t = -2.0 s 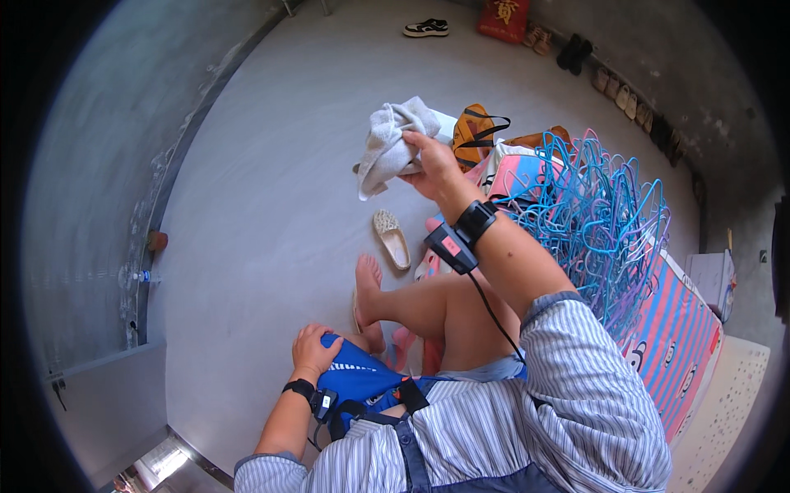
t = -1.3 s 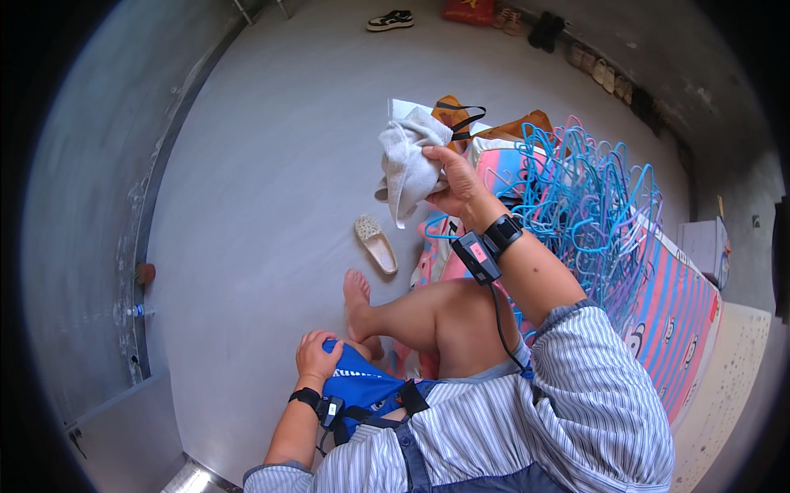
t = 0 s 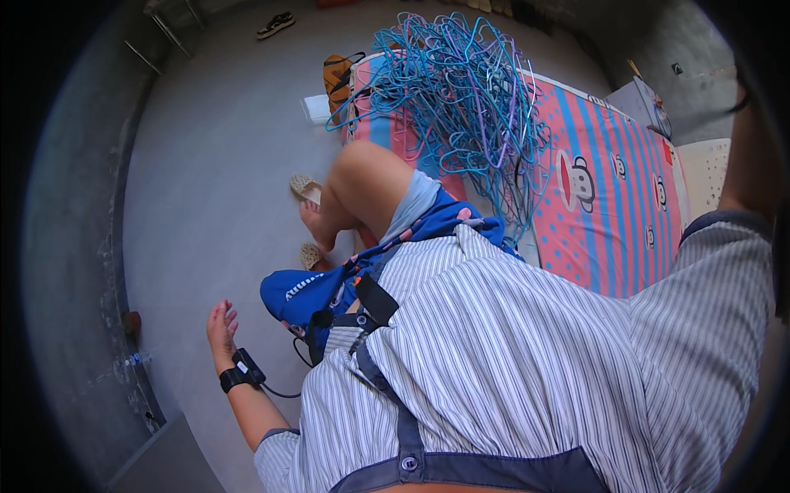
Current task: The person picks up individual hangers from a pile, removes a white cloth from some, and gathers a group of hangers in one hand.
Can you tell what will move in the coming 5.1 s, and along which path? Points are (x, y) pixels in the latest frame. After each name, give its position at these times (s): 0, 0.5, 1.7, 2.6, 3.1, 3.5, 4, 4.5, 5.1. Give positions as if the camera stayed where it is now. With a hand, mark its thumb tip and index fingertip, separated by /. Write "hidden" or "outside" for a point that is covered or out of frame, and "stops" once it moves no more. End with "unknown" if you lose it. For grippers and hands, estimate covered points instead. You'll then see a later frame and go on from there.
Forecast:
white cloth: hidden hidden (299, 92) (331, 58) (332, 38) (339, 53) (336, 75) stops
pile of mostly blue hangers: (459, 99) (459, 99) (459, 99) (459, 99) (459, 99) (459, 99) (459, 99) (459, 99) (451, 78)
left hand: (222, 301)/(226, 299) (223, 259)/(229, 251) (296, 280)/(282, 280) (295, 285)/(282, 285) (296, 280)/(285, 281) (294, 275)/(282, 277) (290, 269)/(279, 271) (282, 270)/(268, 269) (282, 287)/(262, 283)

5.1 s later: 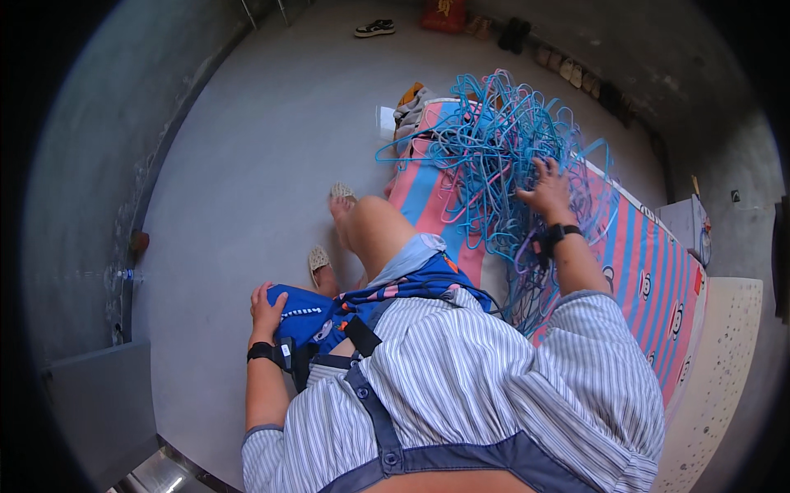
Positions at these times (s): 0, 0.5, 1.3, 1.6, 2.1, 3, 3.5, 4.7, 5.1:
pile of mostly blue hangers: (512, 160) (515, 168) (537, 179) (534, 187) (550, 218) (555, 197) (553, 201) (580, 218) (605, 261)
right hand: (521, 192)/(534, 160) (563, 196)/(581, 179) (518, 204)/(516, 170) (542, 205)/(548, 179) (594, 303)/(597, 315) (558, 227)/(583, 210) (578, 246)/(598, 226) (516, 198)/(528, 160) (630, 228)/(645, 203)

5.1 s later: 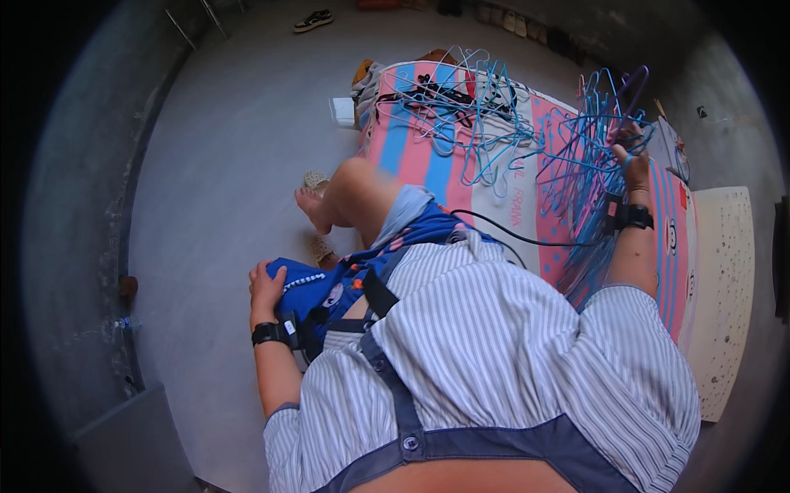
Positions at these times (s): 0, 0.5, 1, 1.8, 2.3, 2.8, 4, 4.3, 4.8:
pile of mostly blue hangers: (592, 185) (572, 184) (611, 169) (649, 213) (650, 241) (648, 230) (675, 184) (675, 184) (659, 208)
bunch of pink and blue hangers: (459, 126) (459, 126) (459, 126) (459, 126) (455, 146) (486, 128) (490, 116) stops
left hand: (282, 269)/(267, 261) (288, 278)/(274, 265) (302, 237)/(293, 231) (376, 139)/(350, 131) (370, 133)/(356, 134) (396, 126)/(391, 120) stops
right hand: (609, 146)/(616, 121) (572, 117)/(573, 96) (651, 156)/(647, 125) (692, 247)/(696, 245) (677, 275)/(692, 274) (684, 268)/(706, 273) (689, 222)/(687, 205) (588, 217)/(583, 184) (591, 189)/(598, 179)

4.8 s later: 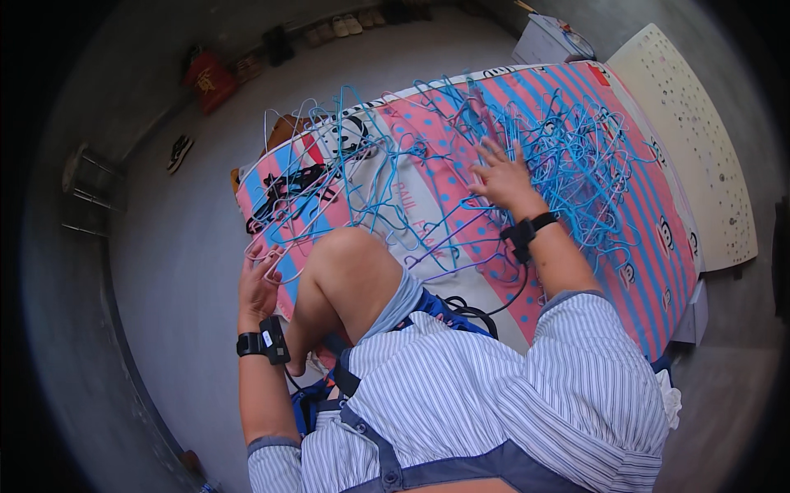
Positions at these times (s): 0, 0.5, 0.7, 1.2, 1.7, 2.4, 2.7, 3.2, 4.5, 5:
pile of mostly blue hangers: (555, 166) (575, 168) (578, 171) (565, 164) (565, 162) (559, 163) (539, 175) stops
bunch of pink and blue hangers: (327, 197) (332, 203) (333, 202) (325, 199) (319, 197) (318, 204) (322, 193) (430, 163) (421, 201) (421, 201)
green hanger: hidden hidden hidden hidden hidden hidden hidden (309, 160) (309, 160) (333, 158)
left hand: (269, 256)/(262, 245) (265, 258)/(260, 247) (265, 258)/(259, 246) (264, 252)/(256, 233) (266, 245)/(253, 226) (262, 250)/(252, 241) (246, 225)/(245, 201) (333, 260)/(337, 212) (182, 373)/(182, 359) (195, 338)/(198, 325)
right hand: (472, 187)/(476, 168) (550, 189)/(565, 169) (540, 184)/(553, 166) (528, 187)/(533, 174) (530, 172)/(560, 144) (557, 170)/(576, 156) (381, 217)/(369, 132) (452, 163)/(457, 137) (362, 200)/(357, 199) (427, 161)/(419, 157)

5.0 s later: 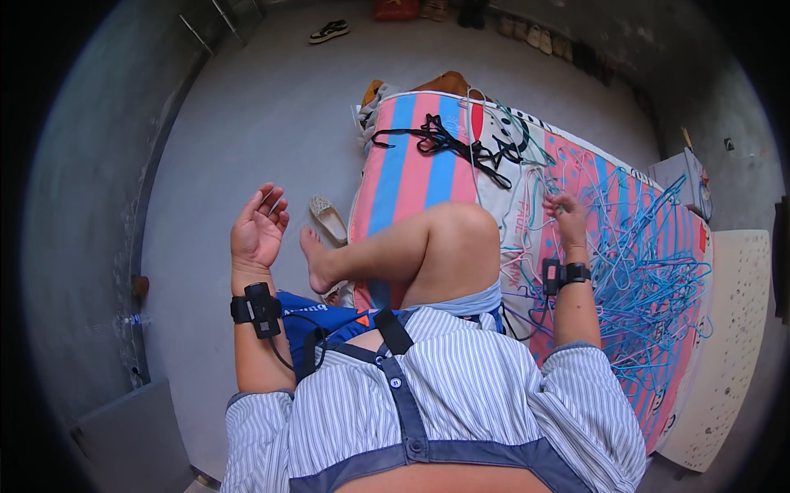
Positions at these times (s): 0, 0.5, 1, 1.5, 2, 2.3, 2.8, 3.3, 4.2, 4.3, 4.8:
green hanger: (525, 148) (531, 120) (234, 221) (228, 219) (249, 213) (252, 211) (263, 193) (225, 172) (228, 207) (227, 208) (275, 217)
pale gray hanger: (479, 142) (479, 142) (479, 142) (479, 142) (479, 142) (500, 162) (366, 80) (201, 221) (243, 189) (243, 194) (288, 206)
left hand: (258, 193)/(270, 185) (227, 218)/(236, 206) (268, 157)/(290, 148) (210, 201)/(223, 235) (232, 194)/(247, 228) (238, 193)/(248, 222) (266, 168)/(294, 179) (258, 153)/(299, 136) (214, 191)/(227, 196) (197, 185)/(209, 189) (247, 190)/(261, 194)
right hand: (558, 206)/(555, 199) (560, 144)/(562, 134) (364, 243)/(348, 238) (544, 194)/(543, 201) (502, 216)/(515, 211) (520, 194)/(521, 199) (512, 158)/(504, 157) (377, 233)/(379, 230) (458, 209)/(453, 200) (537, 178)/(539, 173) (580, 256)/(600, 246)

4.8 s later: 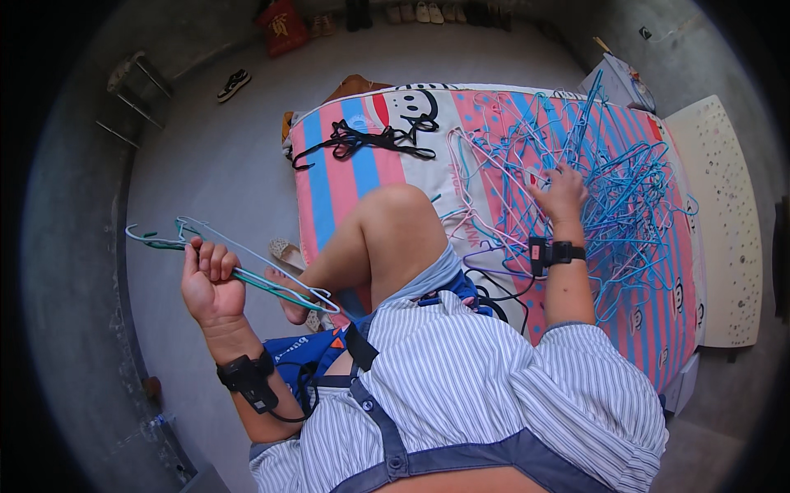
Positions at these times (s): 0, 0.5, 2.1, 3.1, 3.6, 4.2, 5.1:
green hanger: (222, 263) (219, 277) (226, 275) hidden hidden (229, 255) (187, 270)
pale gray hanger: (235, 251) (232, 265) (235, 258) hidden hidden (249, 241) (225, 231)
thin metal wire hanger: hidden hidden (496, 102) (498, 132) (492, 134) (427, 24) (218, 259)
left hand: (187, 243)/(197, 240) (183, 258)/(192, 255) (186, 252)/(197, 247) unknown
right hand: (536, 185)/(551, 167) (536, 185)/(546, 164) (545, 157)/(539, 159) (491, 166)/(490, 169) (496, 188)/(505, 169) (483, 67)/(463, 89) (276, 269)/(292, 278)

